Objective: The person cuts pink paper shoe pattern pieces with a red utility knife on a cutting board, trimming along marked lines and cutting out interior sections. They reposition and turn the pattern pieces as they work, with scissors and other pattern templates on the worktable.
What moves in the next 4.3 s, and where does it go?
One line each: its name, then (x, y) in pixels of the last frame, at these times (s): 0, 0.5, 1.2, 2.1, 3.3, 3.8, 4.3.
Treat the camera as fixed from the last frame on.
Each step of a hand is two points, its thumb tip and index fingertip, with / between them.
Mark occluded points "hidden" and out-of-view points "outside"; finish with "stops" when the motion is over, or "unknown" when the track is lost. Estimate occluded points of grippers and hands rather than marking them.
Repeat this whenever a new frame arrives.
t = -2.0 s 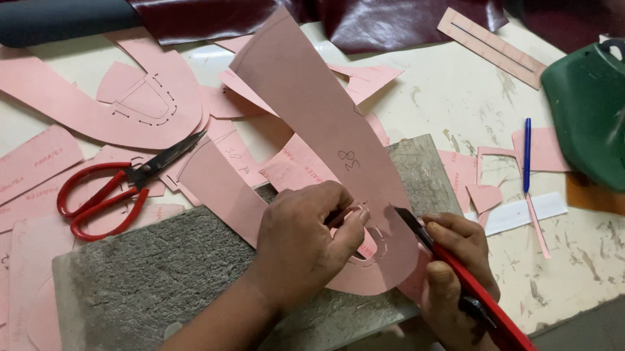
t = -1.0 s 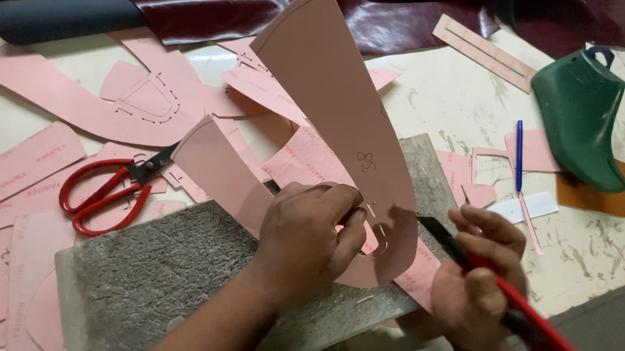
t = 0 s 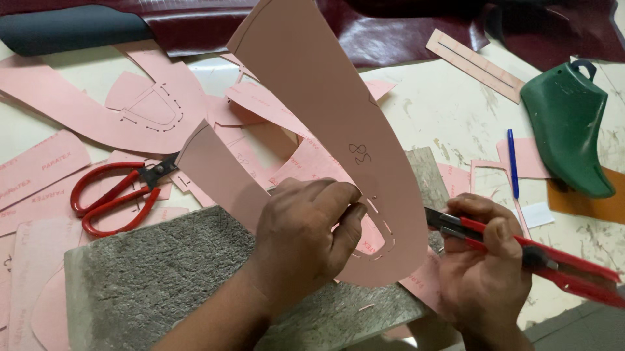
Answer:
U-shaped pink paper shoe pattern marked 38: (379, 180) (362, 185) (357, 195) stops
red utility knife: (527, 255) (494, 282) (468, 278) (456, 286) (460, 288) (460, 284) (455, 291)
left hand: (359, 210)/(353, 203) (350, 215)/(341, 214) (353, 223)/(342, 212) (355, 221)/(350, 206) stops
right hand: (506, 222)/(476, 206) (455, 261)/(448, 229) (406, 250)/(402, 231) (397, 252)/(396, 236) (403, 259)/(400, 240) (399, 256)/(393, 241) (396, 256)/(395, 237)

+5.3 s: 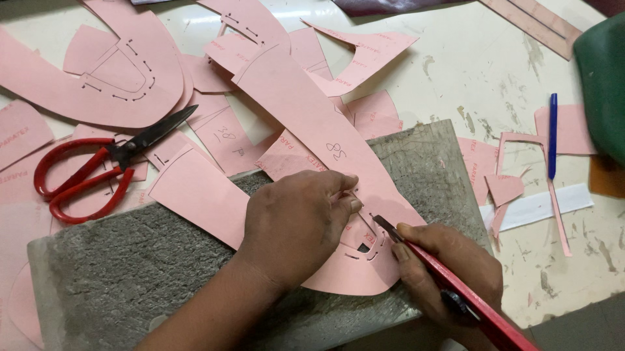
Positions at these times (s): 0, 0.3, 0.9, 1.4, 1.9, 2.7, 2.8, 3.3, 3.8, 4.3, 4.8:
U-shaped pink paper shoe pattern marked 38: (363, 175) (363, 177) (363, 176) (362, 176) (366, 181) (366, 181) (366, 181) (365, 173) (352, 159) (352, 176) (337, 204)
red utility knife: (457, 291) (458, 293) (459, 295) (463, 295) (462, 297) (460, 297) (460, 298) (461, 300) (503, 282) (503, 265) (495, 258)
left hand: (355, 202)/(349, 188) (354, 202)/(350, 189) (354, 202)/(350, 189) (351, 204)/(344, 186) (361, 207)/(334, 183) (357, 199)/(331, 186) (359, 199)/(331, 185) (351, 196)/(323, 179) (342, 179)/(312, 158) (337, 189)/(333, 178) (320, 241)/(308, 211)
right hand: (401, 249)/(408, 230) (402, 248)/(409, 230) (405, 253)/(413, 234) (412, 264)/(414, 236) (406, 260)/(409, 237) (407, 260)/(411, 239) (406, 260)/(409, 239) (419, 269)/(439, 246) (472, 255)/(468, 210) (478, 245)/(456, 195) (475, 236)/(440, 189)

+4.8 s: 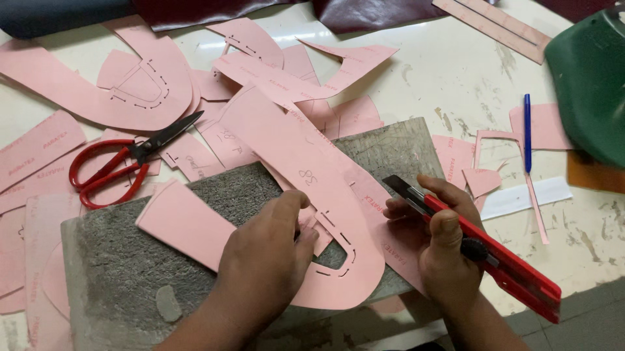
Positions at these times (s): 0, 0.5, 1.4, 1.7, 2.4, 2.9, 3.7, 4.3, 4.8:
U-shaped pink paper shoe pattern marked 38: (327, 198) (329, 245) (322, 280) (317, 285) stops
red utility knife: (474, 244) (479, 241) (475, 238) (459, 248) (466, 235) (462, 246) (460, 250) (455, 263) (454, 266)
left hand: (312, 231)/(302, 204) (323, 226)/(278, 173) (329, 215)/(339, 172) (334, 220)/(343, 180) (335, 223)/(345, 181) (336, 222)/(353, 182) (332, 221)/(349, 182) stops
right hand: (449, 221)/(425, 184) (460, 214)/(426, 187) (427, 213)/(415, 193) (392, 233)/(390, 210) (399, 231)/(393, 214) (391, 241)/(385, 218) (386, 239)/(382, 219) (388, 240)/(386, 221) (389, 242)/(387, 220)

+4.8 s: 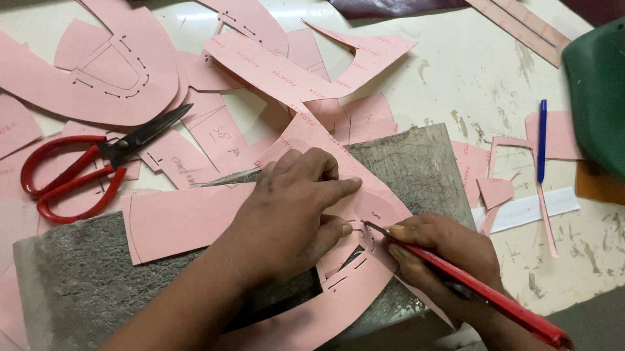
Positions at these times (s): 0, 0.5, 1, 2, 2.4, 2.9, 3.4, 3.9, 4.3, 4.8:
red utility knife: (465, 283) (456, 290) (458, 291) (440, 298) (442, 297) (436, 299) (444, 298) (442, 298) (448, 293) (422, 304)
left hand: (337, 229)/(354, 186) (341, 228)/(354, 186) (341, 226)/(354, 185) (347, 231)/(352, 187) (346, 232)/(351, 188) (345, 231)/(348, 188) (347, 235)/(336, 195) (343, 228)/(335, 189) (351, 230)/(335, 195) (344, 230)/(333, 197)
right hand: (395, 252)/(394, 231) (392, 253)/(397, 231) (392, 252)/(402, 230) (389, 254)/(398, 238) (391, 255)/(398, 237) (390, 259)/(399, 242) (401, 264)/(407, 241) (396, 262)/(401, 239) (396, 259)/(401, 234) (379, 259)/(388, 243)

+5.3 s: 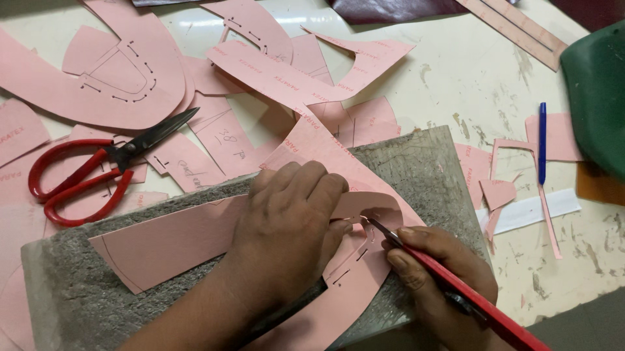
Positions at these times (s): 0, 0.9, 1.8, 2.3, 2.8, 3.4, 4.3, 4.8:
U-shaped pink paper shoe pattern marked 38: (330, 304) (331, 293) (331, 296) (334, 297) (333, 294) (341, 290) (273, 221) (295, 260)
red utility knife: (457, 288) (466, 283) (447, 291) (442, 290) (465, 267) (448, 242) (487, 212) (497, 208)
left hand: (348, 229)/(340, 189) (342, 216)/(349, 180) (341, 215)/(344, 180) (347, 216)/(340, 177) (336, 211)/(328, 164) (339, 189)/(321, 168) (302, 134)/(295, 137) (310, 193)/(318, 179)
right hand: (399, 263)/(402, 239) (405, 249)/(406, 228) (396, 244)/(401, 232) (392, 247)/(398, 231) (392, 232)/(392, 215) (382, 220)/(380, 206) (454, 182)/(436, 167) (488, 182)/(450, 171)

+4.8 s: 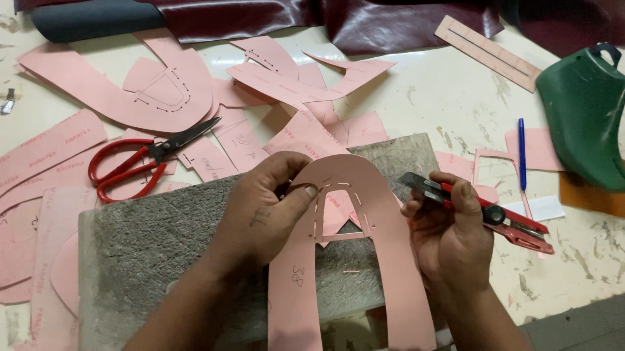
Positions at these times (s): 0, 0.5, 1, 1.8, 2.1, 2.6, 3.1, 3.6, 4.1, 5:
U-shaped pink paper shoe pattern marked 38: (295, 249) (294, 253) (279, 229) (405, 144) (400, 153) (393, 148) (390, 147) (388, 149) (391, 151) (404, 239)
red utility knife: (480, 210) (476, 221) (569, 182) (506, 274) (458, 269) (436, 277) (436, 276) (429, 280) (428, 281) (528, 329)
long pink Paratex paper offcut: (340, 207) (340, 207) (340, 207) (418, 175) (411, 179) (407, 177) (405, 175) (406, 176) (411, 180) (375, 164)
left hand: (310, 190)/(317, 179) (314, 195)/(322, 180) (244, 153)/(228, 128) (330, 210)/(331, 203) (337, 215)/(341, 207) (337, 208)/(338, 209) (338, 208)/(338, 207) (337, 206)/(335, 203) (337, 210)/(335, 204) (337, 213)/(350, 204)
right hand: (470, 185)/(438, 178) (452, 194)/(427, 188) (614, 193)/(563, 190) (451, 252)/(454, 223) (403, 244)/(405, 218) (389, 244)/(393, 218) (386, 242)/(391, 221) (382, 244)/(385, 225) (380, 244)/(381, 225) (596, 327)/(565, 277)

